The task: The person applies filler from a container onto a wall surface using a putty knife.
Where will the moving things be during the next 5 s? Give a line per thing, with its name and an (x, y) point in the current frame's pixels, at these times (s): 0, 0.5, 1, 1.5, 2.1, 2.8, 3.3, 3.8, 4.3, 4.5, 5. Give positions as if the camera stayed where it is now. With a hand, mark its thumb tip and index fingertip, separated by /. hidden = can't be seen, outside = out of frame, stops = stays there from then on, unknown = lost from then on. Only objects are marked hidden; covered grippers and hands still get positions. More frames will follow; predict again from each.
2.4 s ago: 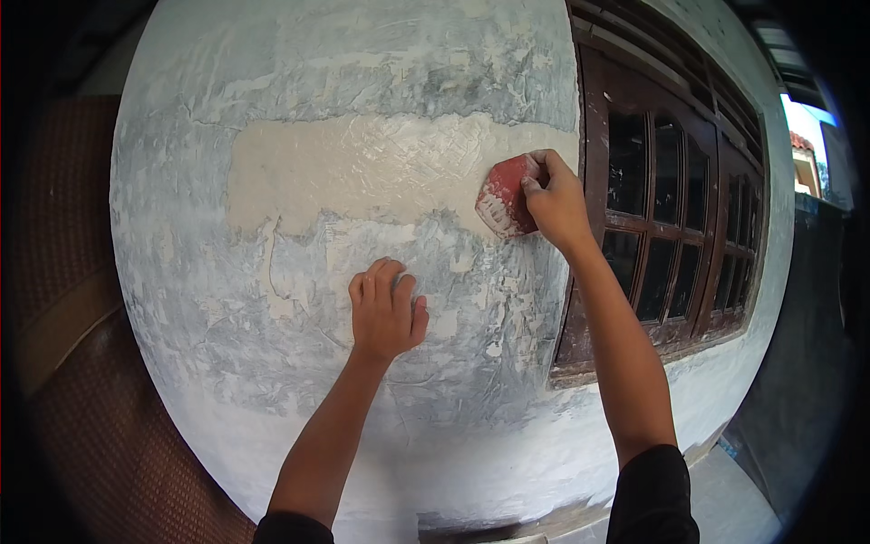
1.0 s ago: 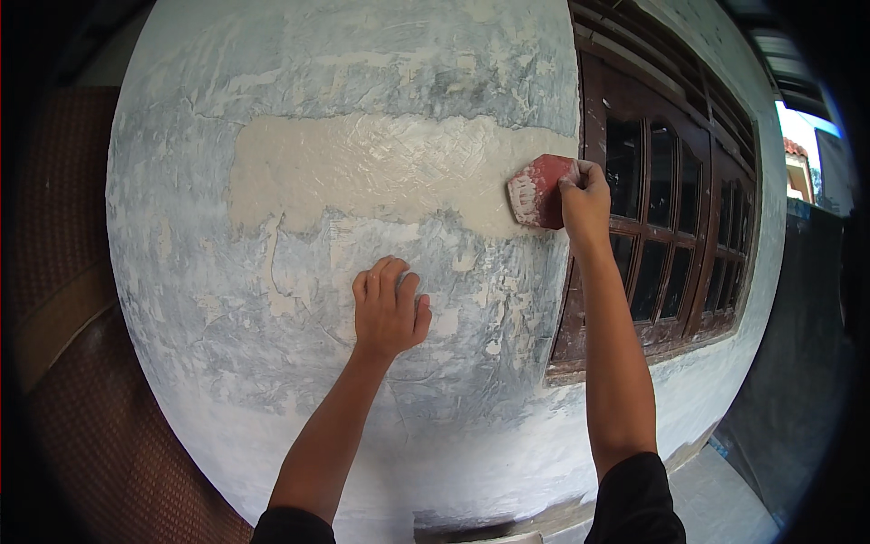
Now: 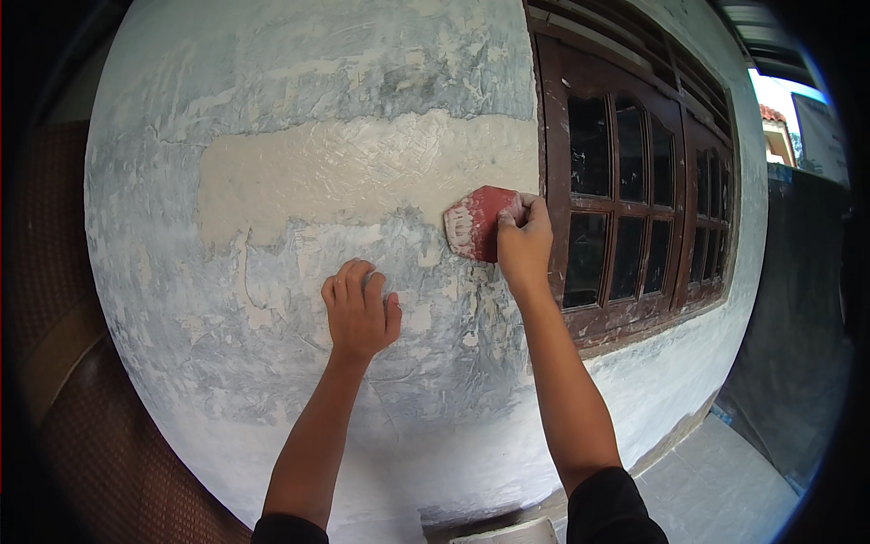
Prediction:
red plastic putty knife: (480, 223) (494, 217) (537, 218) (516, 228) (499, 230) (514, 228) (535, 231) (529, 225) (536, 201) (528, 202) (557, 221)
right hand: (506, 215)/(512, 204) (515, 205)/(521, 194) (558, 208)/(563, 200) (539, 222)/(546, 213) (523, 221)/(533, 212) (537, 220)/(544, 212) (555, 223)/(560, 214) (549, 216)/(554, 207) (555, 187)/(554, 177) (544, 189)/(543, 175) (575, 213)/(578, 204)

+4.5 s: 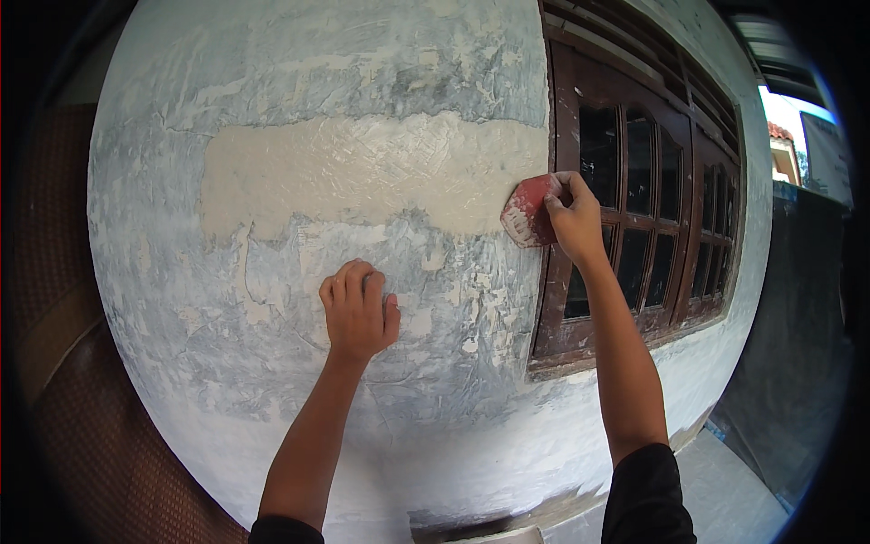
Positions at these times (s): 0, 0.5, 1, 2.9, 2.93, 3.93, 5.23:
red plastic putty knife: (533, 209) (561, 230) (526, 235) outside outside outside outside
left hand: (387, 299)/(380, 278) (387, 298)/(379, 276) (385, 298)/(375, 274) outside outside outside outside
right hand: (550, 197)/(550, 183) (580, 222)/(582, 214) (550, 229)/(557, 221) outside outside outside outside

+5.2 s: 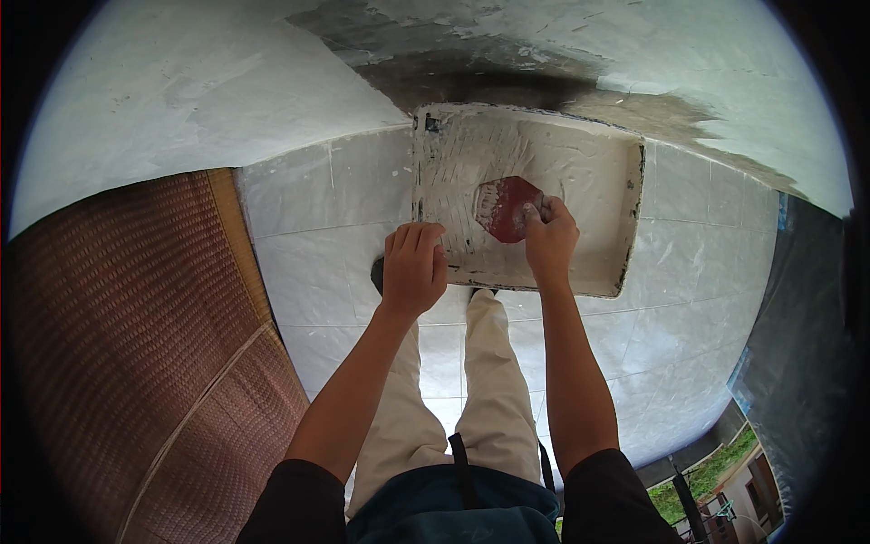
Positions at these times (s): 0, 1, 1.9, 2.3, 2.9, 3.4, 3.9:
red plastic putty knife: (508, 208) (579, 2) hidden hidden hidden hidden hidden
left hand: (434, 250)/(440, 231) (326, 98)/(293, 35) unknown
right hand: (528, 207)/(531, 203) (659, 38)/(655, 19) unknown

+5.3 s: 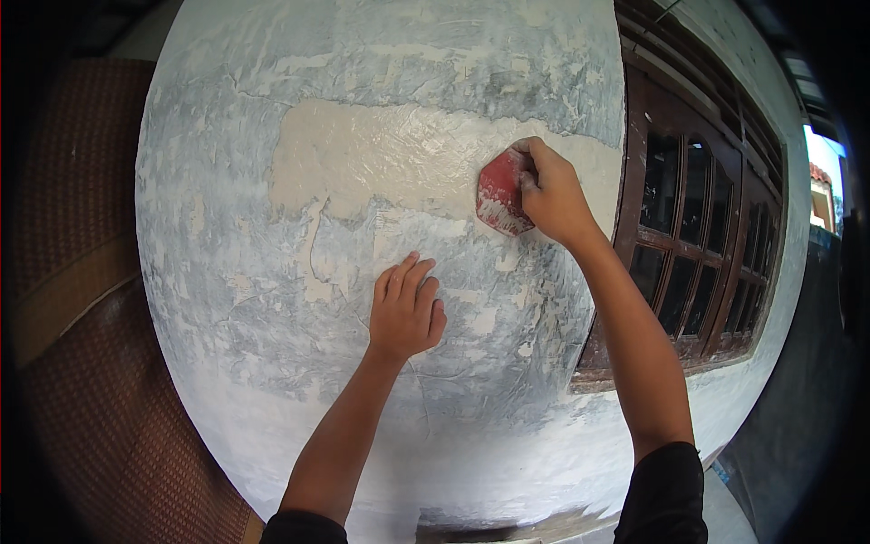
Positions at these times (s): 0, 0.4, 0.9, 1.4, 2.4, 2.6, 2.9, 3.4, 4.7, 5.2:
red plastic putty knife: (507, 192) (530, 182) (541, 181) (525, 184) (537, 227) (547, 231) (553, 244) (535, 235) (556, 221) (532, 207)
right hand: (533, 177)/(519, 152) (550, 169)/(545, 146) (562, 173)/(555, 150) (551, 172)/(544, 149) (561, 225)/(569, 207) (573, 233)/(579, 218) (573, 240)/(583, 226) (567, 236)/(574, 218) (578, 222)/(587, 204) (565, 196)/(566, 177)

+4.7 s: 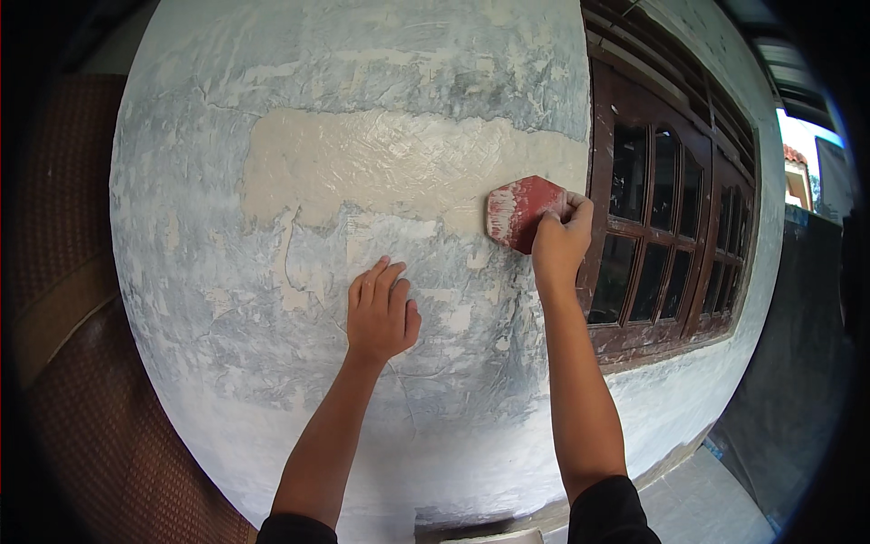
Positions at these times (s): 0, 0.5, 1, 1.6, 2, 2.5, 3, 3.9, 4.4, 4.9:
red plastic putty knife: (523, 214) (499, 201) (513, 193) (516, 190) (523, 201) (531, 283) (530, 401) outside outside outside
left hand: (406, 302)/(405, 284) (406, 302)/(404, 283) (407, 302)/(405, 284) (407, 301)/(405, 284) (408, 301)/(405, 283) (430, 331)/(431, 311) (474, 469)/(481, 455) outside outside outside
right hand: (546, 213)/(554, 194) (532, 189)/(532, 169) (539, 187)/(543, 168) (543, 183)/(546, 165) (551, 197)/(559, 180) (557, 278)/(563, 261) (550, 392)/(550, 379) outside outside outside

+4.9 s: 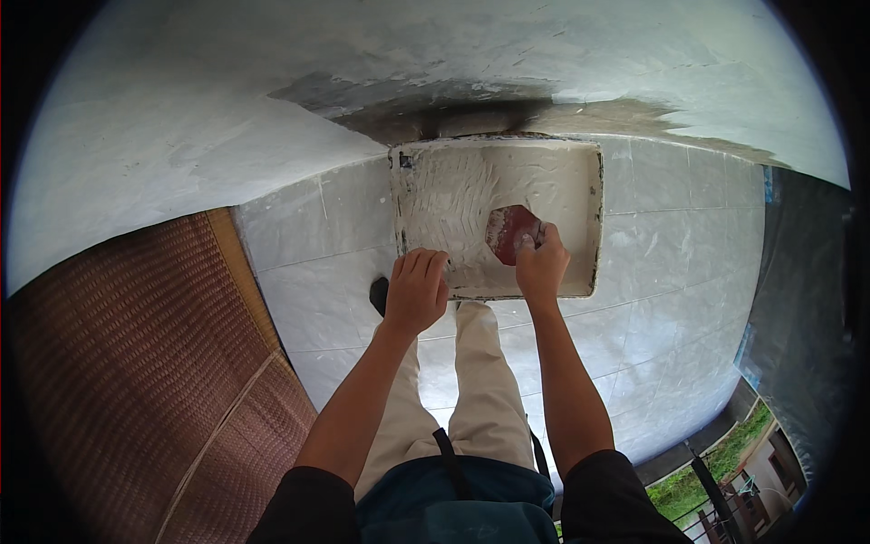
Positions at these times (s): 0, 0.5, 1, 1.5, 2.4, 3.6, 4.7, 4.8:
red plastic putty knife: (513, 234) (505, 237) (473, 226) (465, 201) hidden hidden hidden hidden
left hand: (437, 278)/(445, 257) (436, 280)/(440, 256) (419, 283)/(422, 261) (397, 264)/(394, 236) unknown
right hand: (526, 240)/(533, 227) (521, 240)/(526, 230) (489, 228)/(495, 222) (487, 208)/(489, 194) unknown

